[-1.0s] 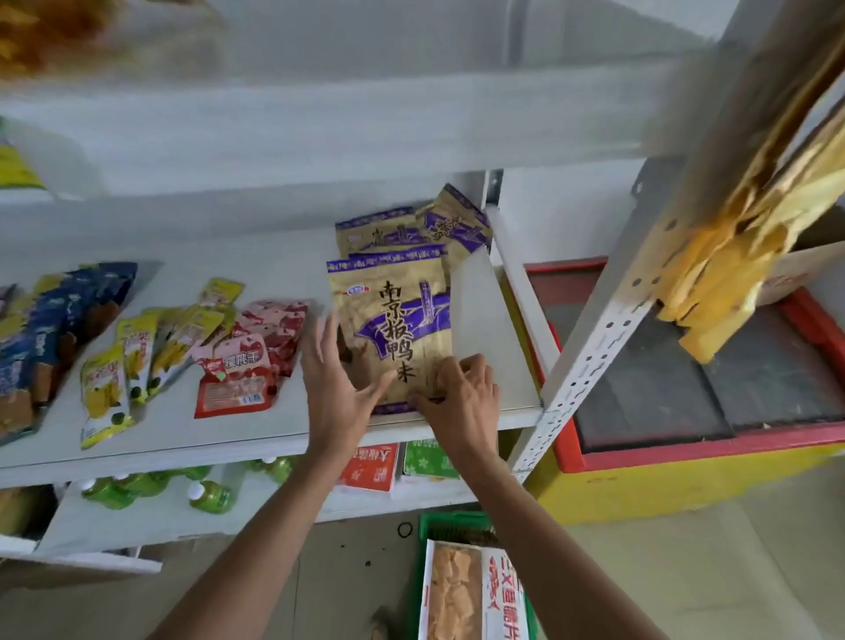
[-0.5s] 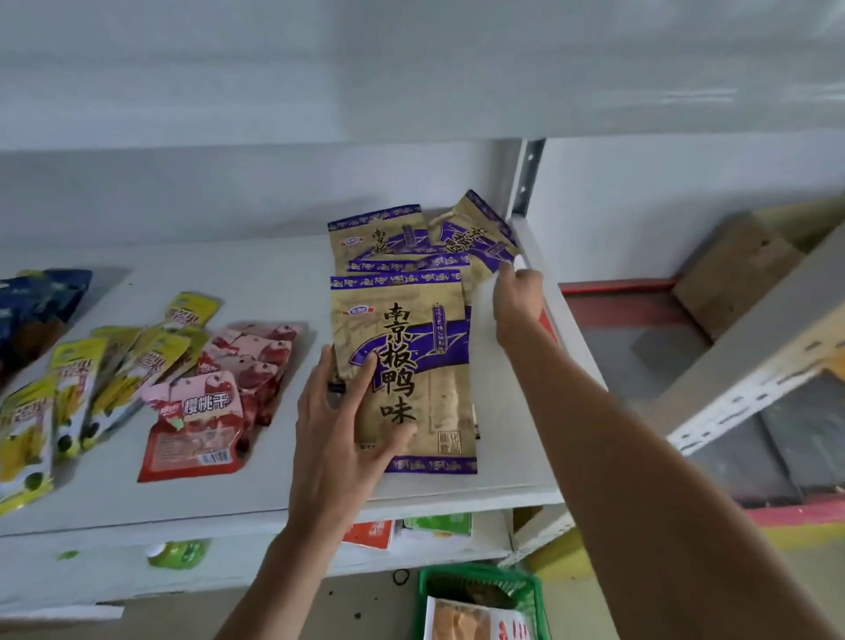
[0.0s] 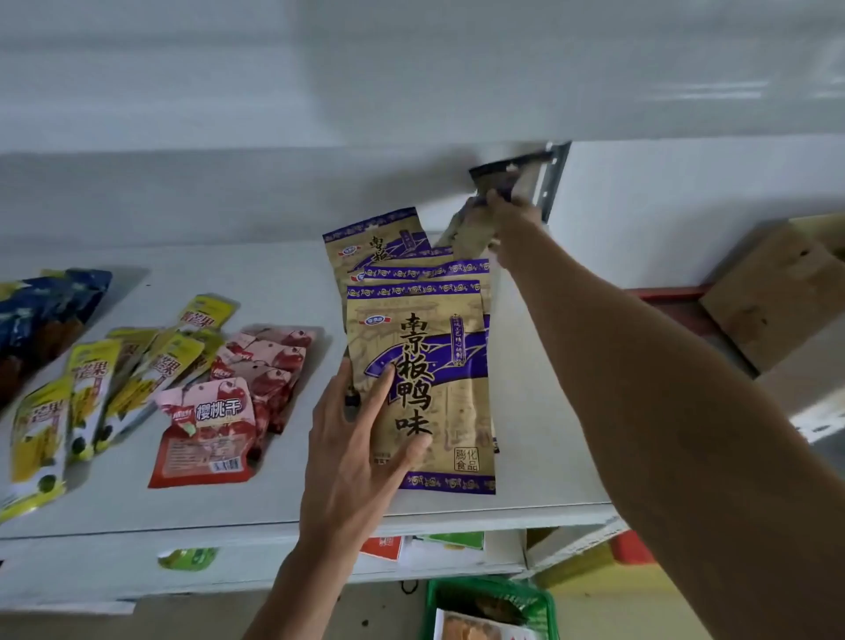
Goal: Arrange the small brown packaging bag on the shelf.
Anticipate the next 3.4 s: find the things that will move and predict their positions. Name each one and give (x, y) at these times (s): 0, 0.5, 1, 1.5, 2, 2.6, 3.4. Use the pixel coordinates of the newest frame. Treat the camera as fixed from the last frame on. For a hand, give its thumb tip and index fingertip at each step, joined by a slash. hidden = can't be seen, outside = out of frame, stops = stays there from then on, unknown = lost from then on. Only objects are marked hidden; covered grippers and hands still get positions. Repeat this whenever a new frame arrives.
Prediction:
brown and purple snack bag: (491, 201) (536, 292) (513, 537) outside outside outside (414, 412)
left hand: (424, 432)/(385, 360) (413, 422)/(381, 363) (374, 420)/(397, 411) (276, 619)/(301, 600) (272, 599)/(339, 555) outside/(362, 618) (410, 475)/(368, 406)
right hand: (487, 193)/(488, 201) (590, 281)/(564, 295) (588, 481)/(554, 471) outside outside outside (429, 469)/(482, 394)

